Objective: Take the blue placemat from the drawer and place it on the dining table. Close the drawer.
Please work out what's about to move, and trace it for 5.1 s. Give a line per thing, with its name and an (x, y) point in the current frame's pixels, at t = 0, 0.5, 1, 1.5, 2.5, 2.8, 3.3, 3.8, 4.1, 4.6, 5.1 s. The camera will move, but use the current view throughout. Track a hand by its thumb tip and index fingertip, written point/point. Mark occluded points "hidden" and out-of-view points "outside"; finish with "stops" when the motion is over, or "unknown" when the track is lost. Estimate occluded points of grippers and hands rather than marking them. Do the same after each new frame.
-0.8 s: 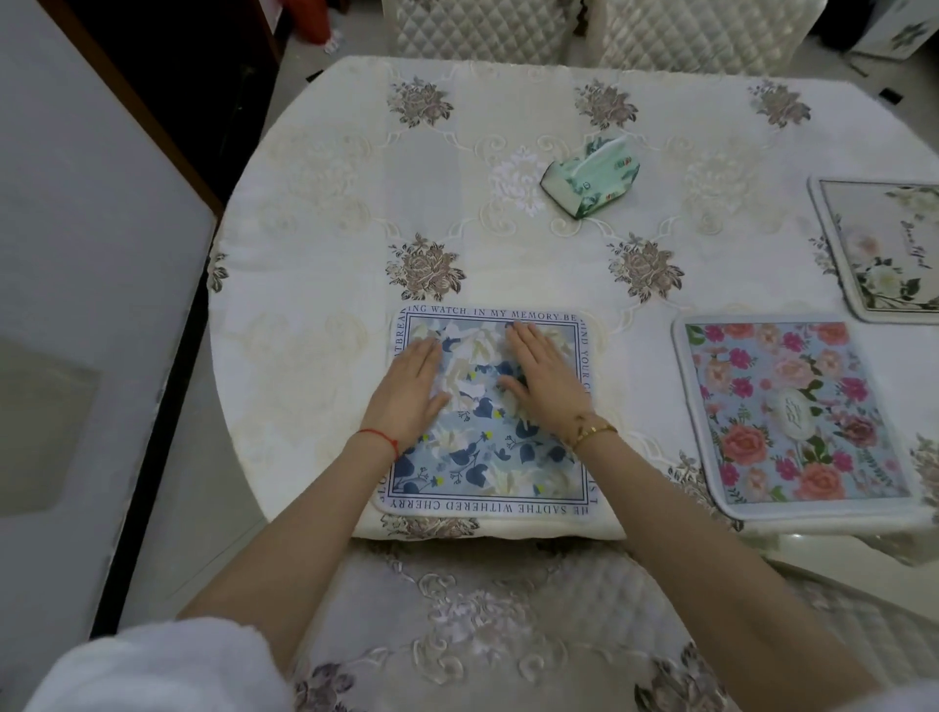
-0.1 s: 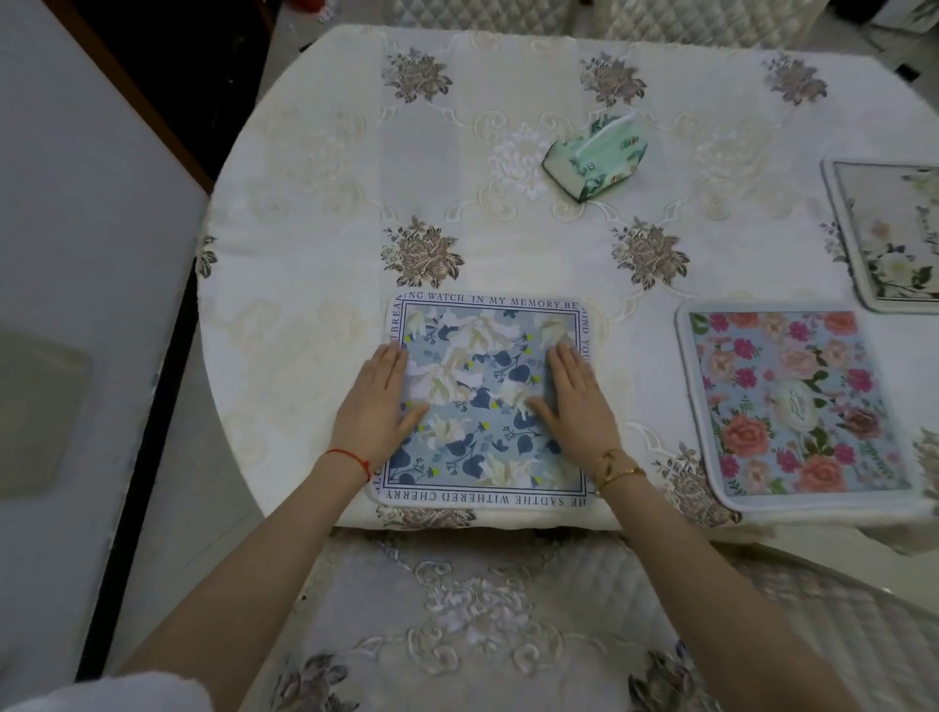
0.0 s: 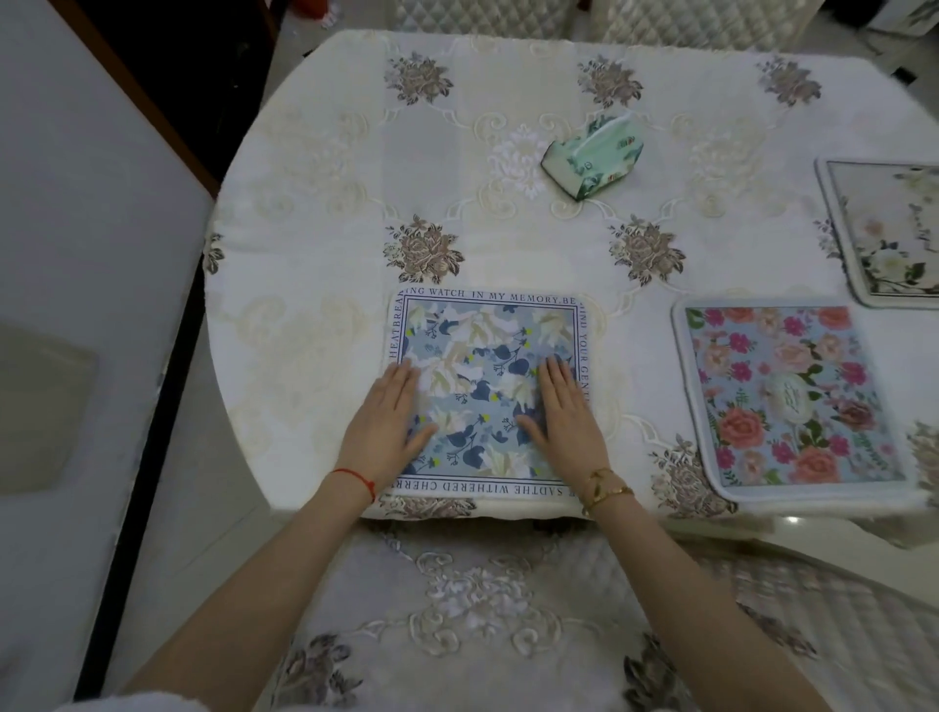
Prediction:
left hand: (436, 421)/(413, 367) (414, 489)/(394, 434) (429, 526)/(425, 490) (475, 551)/(481, 512) outside outside outside outside outside outside outside
right hand: (516, 414)/(545, 363) (570, 491)/(587, 438) (625, 528)/(633, 491) (694, 636)/(712, 596) outside outside outside outside outside outside outside

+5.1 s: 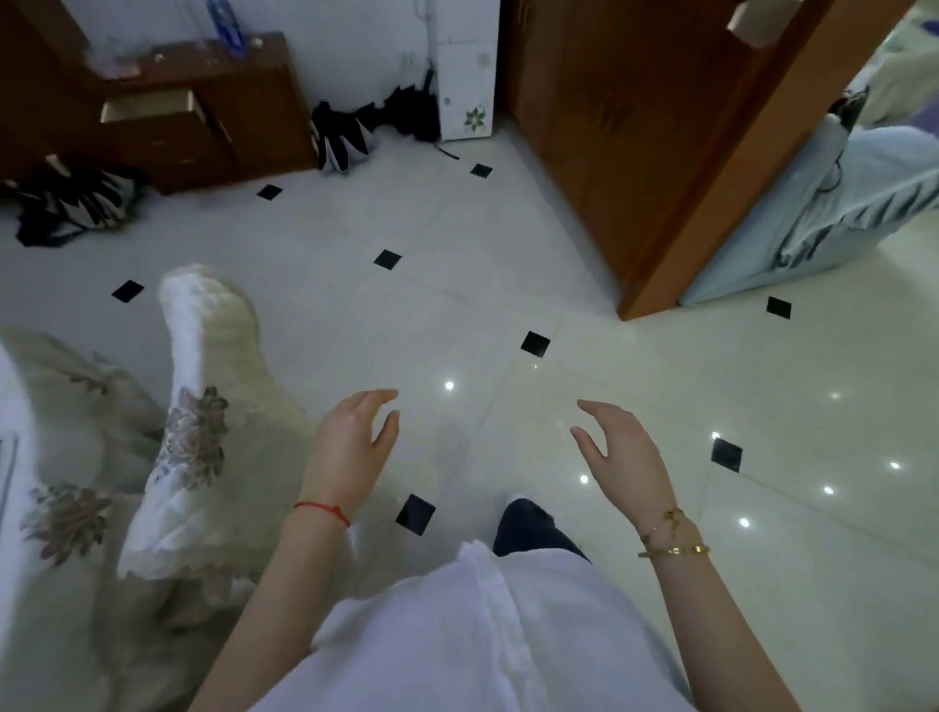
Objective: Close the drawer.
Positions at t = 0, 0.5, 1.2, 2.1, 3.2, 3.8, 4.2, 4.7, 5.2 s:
left hand: (392, 414)/(391, 394) (381, 194)/(377, 187) (261, 59)/(257, 57) outside outside (43, 3)/(48, 3) (96, 77)/(100, 83) (126, 116)/(122, 111) (127, 102)/(122, 92)
right hand: (578, 430)/(581, 406) (516, 186)/(516, 177) (369, 44)/(368, 40) outside outside (118, 6)/(123, 6) (154, 79)/(160, 79) (166, 109)/(171, 103) (167, 96)/(169, 87)

